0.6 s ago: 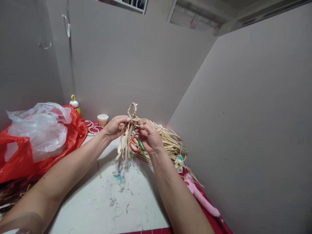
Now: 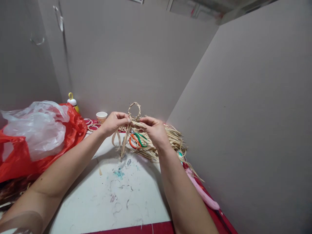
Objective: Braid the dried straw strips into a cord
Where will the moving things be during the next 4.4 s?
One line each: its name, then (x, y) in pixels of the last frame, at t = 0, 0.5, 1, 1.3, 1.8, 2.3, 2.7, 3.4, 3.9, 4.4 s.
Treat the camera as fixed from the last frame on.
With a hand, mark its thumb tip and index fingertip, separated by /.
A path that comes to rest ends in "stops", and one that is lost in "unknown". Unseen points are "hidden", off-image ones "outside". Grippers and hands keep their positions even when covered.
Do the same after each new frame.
braided straw cord with loose ends: (133, 124) (133, 125) (129, 123) (129, 120) (125, 117) (127, 118) (130, 121) (126, 119) (129, 122) (126, 120)
left hand: (133, 122)/(130, 124) (133, 127)/(131, 130) (128, 124)/(127, 125) (128, 122)/(127, 123) (123, 115)/(121, 118) (125, 117)/(124, 120) (128, 120)/(126, 123) (122, 121)/(120, 123) (127, 122)/(126, 125) (122, 121)/(121, 123)
right hand: (137, 123)/(138, 122) (142, 127)/(142, 121) (145, 123)/(143, 114) (157, 116)/(153, 104) (142, 125)/(138, 120) (134, 122)/(133, 127) (137, 128)/(139, 129) (165, 125)/(166, 116) (141, 128)/(142, 116) (169, 116)/(168, 119)

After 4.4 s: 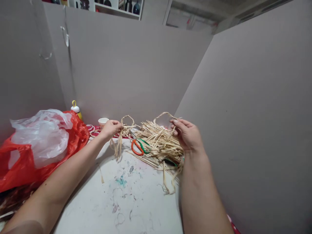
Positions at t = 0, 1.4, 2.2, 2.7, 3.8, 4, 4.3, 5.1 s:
braided straw cord with loose ends: (128, 126) (131, 128) (132, 137) (133, 136) (136, 131) stops
left hand: (124, 127)/(123, 129) (124, 131)/(124, 131) (127, 141)/(129, 142) (130, 140)/(131, 141) (134, 133)/(133, 134) (134, 133)/(133, 133) (136, 132)/(134, 133) (137, 134)/(135, 135)
right hand: (170, 122)/(170, 125) (186, 122)/(184, 119) (137, 141)/(137, 142) (142, 135)/(143, 138) (147, 126)/(147, 127) (141, 129)/(142, 131) (139, 134)/(137, 136) (144, 128)/(142, 124)

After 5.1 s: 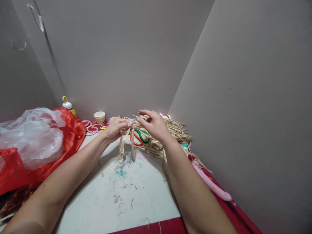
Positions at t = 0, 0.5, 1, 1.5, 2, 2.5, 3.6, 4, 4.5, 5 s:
left hand: (132, 125)/(130, 127) (133, 128)/(133, 128) (133, 129)/(135, 127) (133, 128)/(131, 129) (138, 126)/(132, 129) (135, 124)/(131, 127) (134, 123)/(133, 126) stops
right hand: (139, 119)/(137, 114) (138, 124)/(137, 126) (139, 124)/(138, 126) (137, 125)/(136, 128) (140, 123)/(138, 124) (149, 118)/(147, 115) (134, 127)/(135, 125) (135, 124)/(136, 122) (139, 118)/(140, 116) (134, 123)/(133, 120)

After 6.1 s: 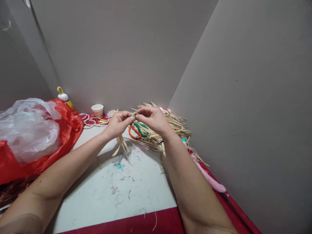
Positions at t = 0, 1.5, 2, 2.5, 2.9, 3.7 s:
braided straw cord with loose ends: (135, 116) (136, 117) (134, 116) (133, 115) (135, 119) (137, 123)
left hand: (138, 117)/(135, 124) (138, 118)/(137, 117) (136, 115)/(134, 118) (134, 114)/(130, 118) (137, 120)/(133, 124) (139, 123)/(138, 119)
right hand: (136, 117)/(135, 117) (139, 118)/(141, 111) (137, 119)/(137, 118) (138, 118)/(139, 116) (140, 115)/(142, 114) (139, 117)/(142, 117)

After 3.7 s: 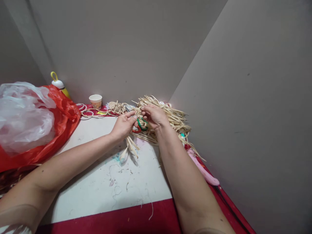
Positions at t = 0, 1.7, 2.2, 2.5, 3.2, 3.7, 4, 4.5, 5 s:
braided straw cord with loose ends: (138, 116) (120, 124) (120, 123) (120, 124) (117, 122) (115, 123) stops
left hand: (140, 116)/(139, 111) (118, 116)/(118, 117) unknown
right hand: (140, 109)/(143, 109) (117, 118)/(117, 118) (117, 117)/(116, 118) (117, 119)/(116, 119) (120, 120)/(121, 121) (115, 124)/(117, 126) stops

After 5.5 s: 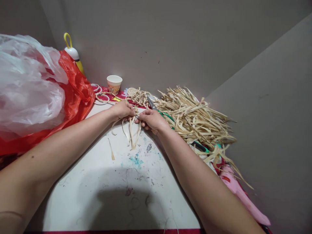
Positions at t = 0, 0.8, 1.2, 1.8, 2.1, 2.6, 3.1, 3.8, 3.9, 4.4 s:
right hand: (139, 118)/(139, 118) (137, 114)/(141, 117) (137, 115)/(139, 117) (137, 115)/(140, 119) (138, 117)/(139, 119) (139, 115)/(145, 119) (141, 115)/(145, 117) (138, 116)/(143, 119) (138, 116)/(142, 119) (141, 116)/(140, 119)

